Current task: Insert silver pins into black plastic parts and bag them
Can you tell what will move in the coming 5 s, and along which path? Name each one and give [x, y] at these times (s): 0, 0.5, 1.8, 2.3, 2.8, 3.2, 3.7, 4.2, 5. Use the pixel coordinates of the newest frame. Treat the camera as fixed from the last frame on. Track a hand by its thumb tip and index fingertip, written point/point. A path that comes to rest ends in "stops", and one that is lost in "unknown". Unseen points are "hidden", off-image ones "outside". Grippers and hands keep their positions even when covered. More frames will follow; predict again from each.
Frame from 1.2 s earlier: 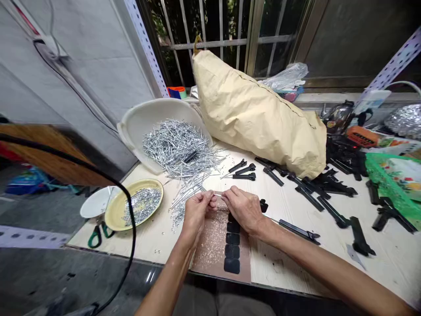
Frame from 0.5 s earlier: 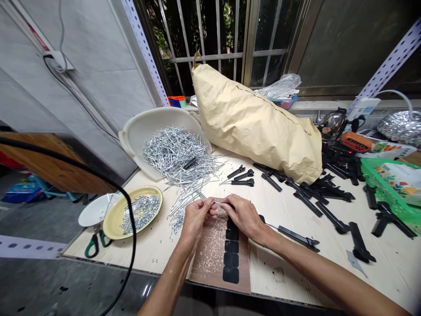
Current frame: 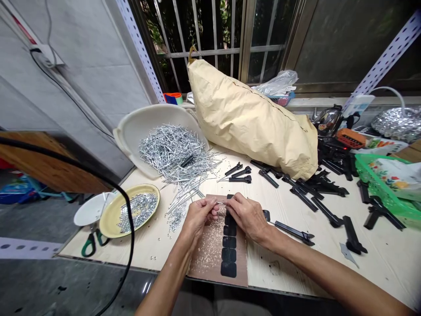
black plastic part with silver pin: [251, 211] [255, 213] [269, 204] [263, 223] [262, 204] [264, 198] [280, 220] stops
black plastic part with silver pin: [240, 179] [240, 179] [240, 179] [240, 179] [240, 179] [240, 179] [240, 179] [239, 177] [255, 186]
left hand: [220, 199]/[217, 206] [223, 202]/[222, 209] [222, 203]/[221, 197] unknown
right hand: [228, 206]/[225, 206] [231, 207]/[230, 208] [244, 204]/[245, 207] [241, 217]/[241, 223] [240, 203]/[242, 207] [239, 208]/[240, 212] [259, 211]/[261, 212] [229, 183]/[229, 180] [240, 185]/[239, 185]

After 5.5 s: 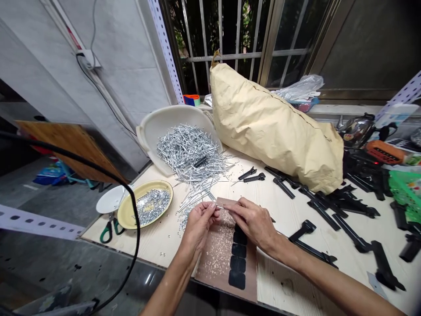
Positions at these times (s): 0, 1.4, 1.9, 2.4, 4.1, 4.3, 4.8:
black plastic part with silver pin: [253, 215] [263, 223] [265, 223] [271, 222] hidden [272, 222] [317, 239]
left hand: [219, 204]/[216, 205] [229, 208]/[228, 207] [230, 212]/[229, 211] [233, 215]/[230, 209] [221, 213]/[220, 205] stops
right hand: [232, 212]/[224, 206] [240, 214]/[239, 214] [239, 216]/[239, 216] [247, 213]/[247, 214] unknown

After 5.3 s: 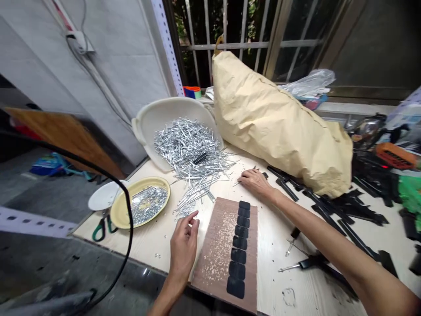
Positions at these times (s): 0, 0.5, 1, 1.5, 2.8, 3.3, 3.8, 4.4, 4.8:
black plastic part with silver pin: [255, 179] [261, 179] [271, 198] [256, 219] [254, 224] [252, 226] [251, 227] [250, 232] [262, 227]
left hand: [198, 221]/[198, 213] [195, 210]/[198, 207] [194, 222]/[196, 220] [192, 216]/[194, 218] [217, 214]/[218, 211] [218, 213]/[219, 213] [216, 215]/[217, 213] [215, 220]/[215, 224] [216, 219]/[215, 210]
right hand: [241, 182]/[239, 181] [250, 177]/[247, 177] [256, 197]/[249, 190] [239, 217]/[230, 210] [230, 218]/[233, 221] [229, 218]/[231, 220] [227, 219]/[229, 222] [225, 224]/[228, 229] [241, 220]/[240, 221]

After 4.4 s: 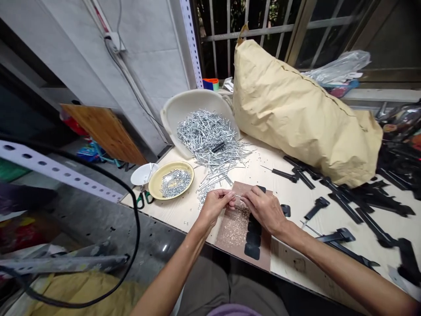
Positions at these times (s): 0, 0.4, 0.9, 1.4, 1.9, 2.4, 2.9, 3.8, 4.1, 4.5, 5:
black plastic part with silver pin: [266, 206] [279, 203] [294, 214] [289, 215] [290, 216] [292, 210] [324, 219] stops
black plastic part with silver pin: [285, 176] [285, 176] [285, 176] [285, 176] [285, 176] [285, 176] [288, 174] [283, 189] [280, 196] [275, 201] [246, 209]
left hand: [237, 193]/[236, 197] [237, 193]/[235, 188] [242, 200]/[240, 193] [242, 198]/[239, 192] [241, 199]/[238, 192] [241, 199]/[239, 192] [237, 199]/[236, 192] [188, 213]/[191, 209] [184, 222]/[187, 220] [192, 218]/[193, 220] [206, 196]/[205, 192]
right hand: [244, 197]/[247, 203] [259, 196]/[258, 197] [271, 212]/[267, 214] [271, 202]/[269, 208] [270, 207]/[269, 212] [269, 209]/[272, 213] [278, 170]/[276, 169] [268, 185]/[265, 183] [264, 194]/[260, 192] [258, 199]/[254, 196] [230, 205]/[220, 199]

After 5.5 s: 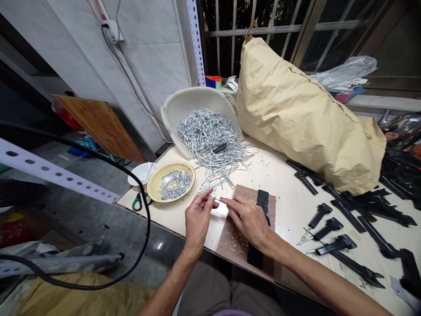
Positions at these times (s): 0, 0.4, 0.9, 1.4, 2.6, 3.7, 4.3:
black plastic part with silver pin: [247, 211] [252, 211] [260, 210] [262, 212] [275, 214] [302, 205] [310, 209]
left hand: [214, 198]/[212, 189] [221, 199]/[220, 195] [229, 199]/[229, 198] [230, 199]/[230, 199] [235, 200]/[234, 202] [248, 202]/[243, 192] [242, 204]/[243, 201]
right hand: [230, 208]/[220, 199] [234, 208]/[224, 201] [240, 204]/[238, 205] [240, 204]/[238, 205] [248, 205]/[248, 206] [279, 202]/[278, 205] [289, 204]/[284, 203]

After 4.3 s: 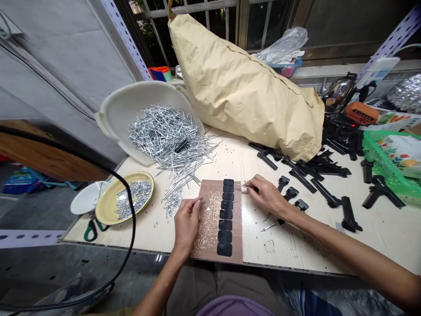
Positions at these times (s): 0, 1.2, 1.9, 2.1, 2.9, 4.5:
black plastic part with silver pin: [262, 190] [247, 209] [248, 209] [248, 209] [248, 211] [247, 207]
left hand: [202, 203]/[205, 199] [211, 203]/[210, 204] [214, 204]/[212, 200] [214, 203]/[214, 198] [212, 206]/[212, 206] [214, 201]/[214, 205]
right hand: [249, 189]/[245, 189] [227, 208]/[222, 206] [228, 207]/[224, 206] [229, 207]/[224, 206] [226, 209]/[226, 210] [225, 205]/[226, 206]

